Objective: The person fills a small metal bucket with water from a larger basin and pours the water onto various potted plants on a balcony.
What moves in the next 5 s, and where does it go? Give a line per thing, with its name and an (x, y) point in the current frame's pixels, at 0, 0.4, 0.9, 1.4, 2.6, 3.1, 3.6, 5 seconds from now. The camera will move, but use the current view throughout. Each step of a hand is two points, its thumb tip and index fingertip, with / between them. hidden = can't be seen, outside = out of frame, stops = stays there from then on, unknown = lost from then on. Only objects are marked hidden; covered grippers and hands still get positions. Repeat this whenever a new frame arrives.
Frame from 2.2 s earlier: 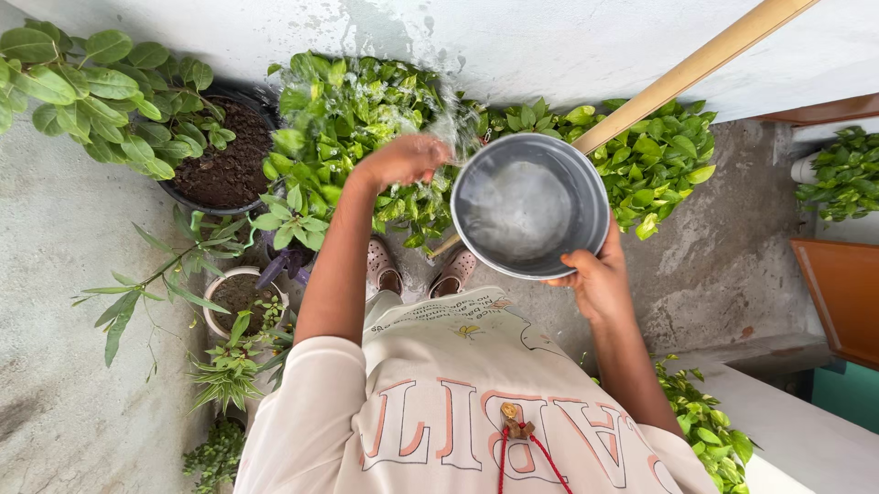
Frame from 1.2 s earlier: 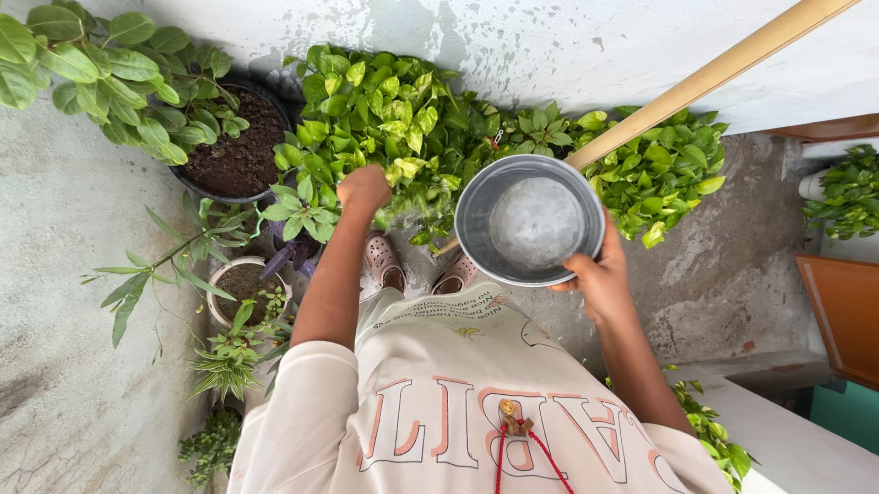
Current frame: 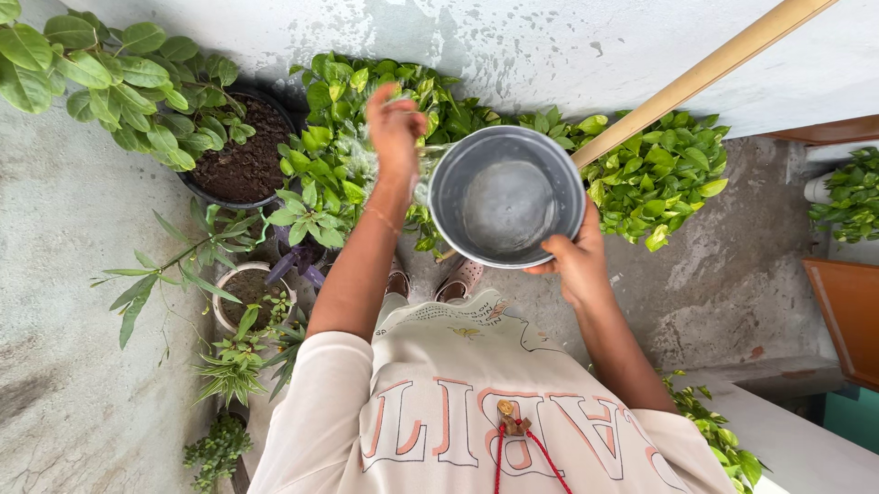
small gray bucket: (505, 196) (530, 235) (517, 198) (501, 244) (434, 206) (473, 193) (496, 229) (413, 315)
left hand: (398, 119)/(377, 94) (389, 206)/(388, 208) (426, 139)/(438, 135) (355, 258)/(364, 256) (366, 171)/(344, 164) (338, 200)/(344, 199) (332, 320)/(334, 318) (366, 286)/(368, 282)
right hand: (548, 242)/(574, 184) (572, 267)/(589, 208) (558, 241)/(576, 189) (544, 265)/(545, 218) (481, 219)/(475, 165) (521, 211)/(516, 161) (548, 228)/(526, 182) (457, 303)/(420, 263)

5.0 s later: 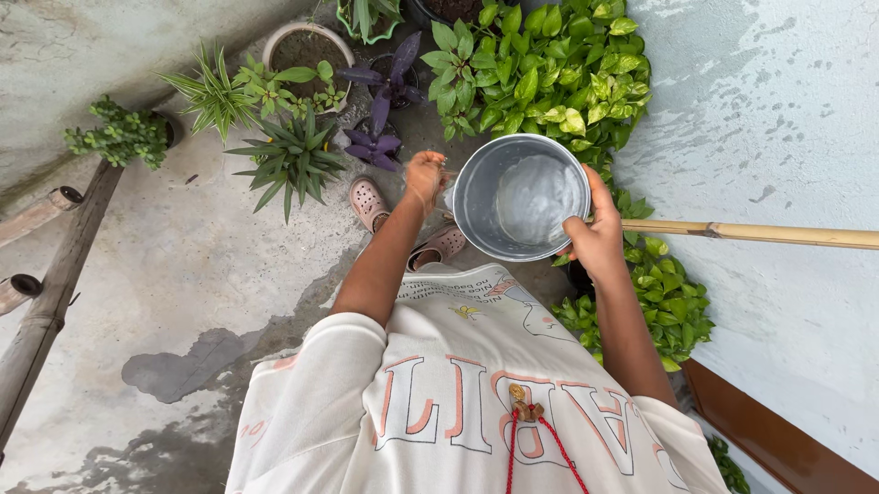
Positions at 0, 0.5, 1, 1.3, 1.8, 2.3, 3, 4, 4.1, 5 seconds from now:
small gray bucket: (521, 198) (541, 175) (544, 106) (560, 82) (556, 61) (563, 14) outside outside outside outside
left hand: (441, 156)/(445, 156) (365, 133)/(377, 154) (434, 79)/(442, 96) (389, 77)/(396, 96) (445, 57)/(454, 76) (387, 57)/(385, 76) (438, 19)/(443, 24) (439, 24)/(416, 27) (446, 37)/(425, 41) (482, 17)/outside
right hand: (570, 223)/(584, 167) (584, 206)/(604, 153) (602, 124)/(615, 60) (616, 99)/(628, 34) (614, 74)/(623, 7) (616, 21)/outside outside outside outside outside

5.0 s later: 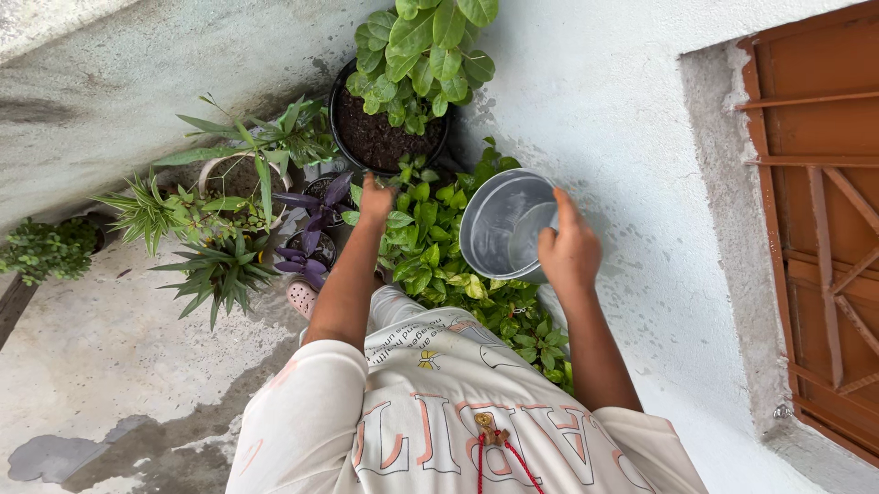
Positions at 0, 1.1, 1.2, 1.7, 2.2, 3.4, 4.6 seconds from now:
small gray bucket: (511, 225) (488, 200) (488, 183) (502, 227) (518, 206) (511, 263) outside
left hand: (394, 188)/(370, 165) (405, 144)/(406, 133) (405, 125)/(399, 110) (421, 179)/(419, 170) (453, 137)/(454, 128) (315, 207)/(316, 195) outside
right hand: (554, 225)/(563, 183) (529, 193)/(529, 149) (543, 183)/(546, 143) (523, 195)/(514, 157) (564, 184)/(570, 147) (518, 208)/(519, 203) outside

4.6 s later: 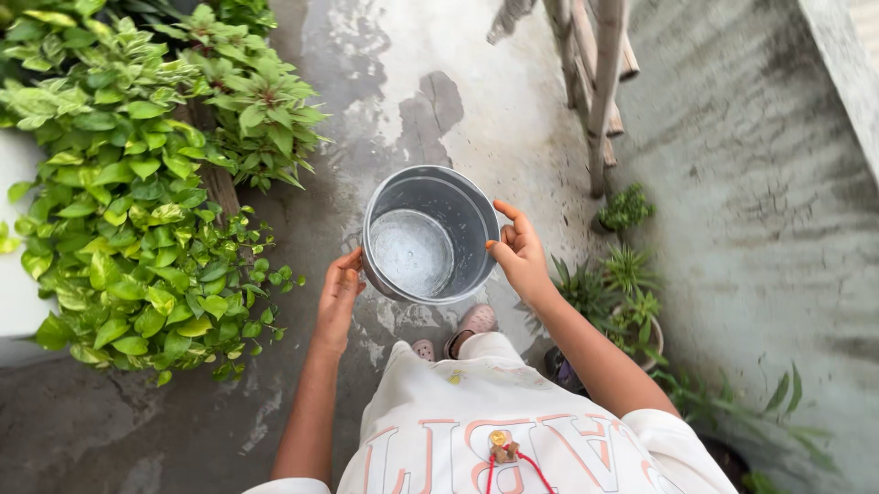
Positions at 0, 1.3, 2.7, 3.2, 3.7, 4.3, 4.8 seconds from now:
small gray bucket: (430, 236) outside outside outside outside outside outside
left hand: (347, 269)/(356, 249) (158, 56)/(166, 69) outside outside outside outside outside
right hand: (491, 243)/(495, 204) outside outside outside outside outside outside

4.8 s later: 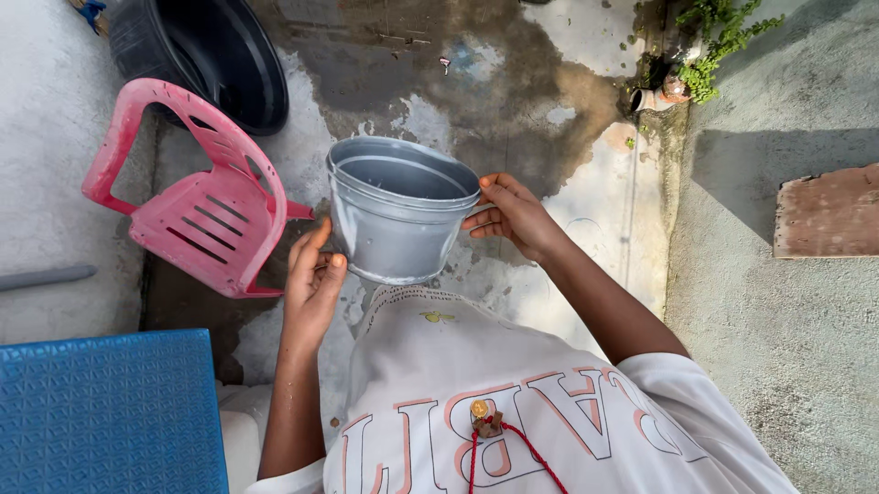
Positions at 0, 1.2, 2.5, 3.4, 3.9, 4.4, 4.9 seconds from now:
small gray bucket: (401, 210) outside outside outside outside outside outside
left hand: (340, 258)/(324, 223) outside outside outside outside outside outside
right hand: (487, 179)/(476, 186) outside outside outside outside outside outside

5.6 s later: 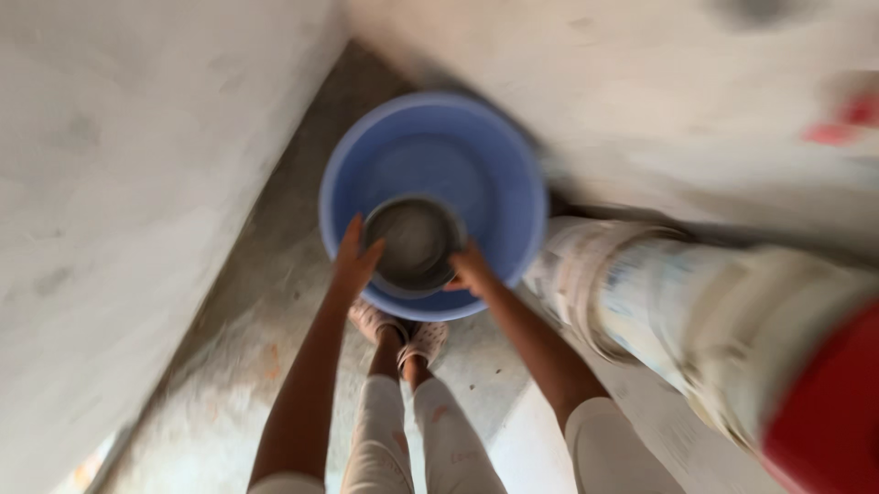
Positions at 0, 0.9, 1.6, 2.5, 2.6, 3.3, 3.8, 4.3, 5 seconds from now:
small gray bucket: (413, 246) (413, 190) (400, 271) outside outside outside outside outside outside
left hand: (382, 238)/(358, 210) (383, 231)/(360, 221) (370, 302)/(337, 269) outside outside outside outside outside outside
right hand: (449, 256)/(460, 236) (421, 223)/(421, 184) (446, 295)/(443, 255) outside outside outside outside outside outside

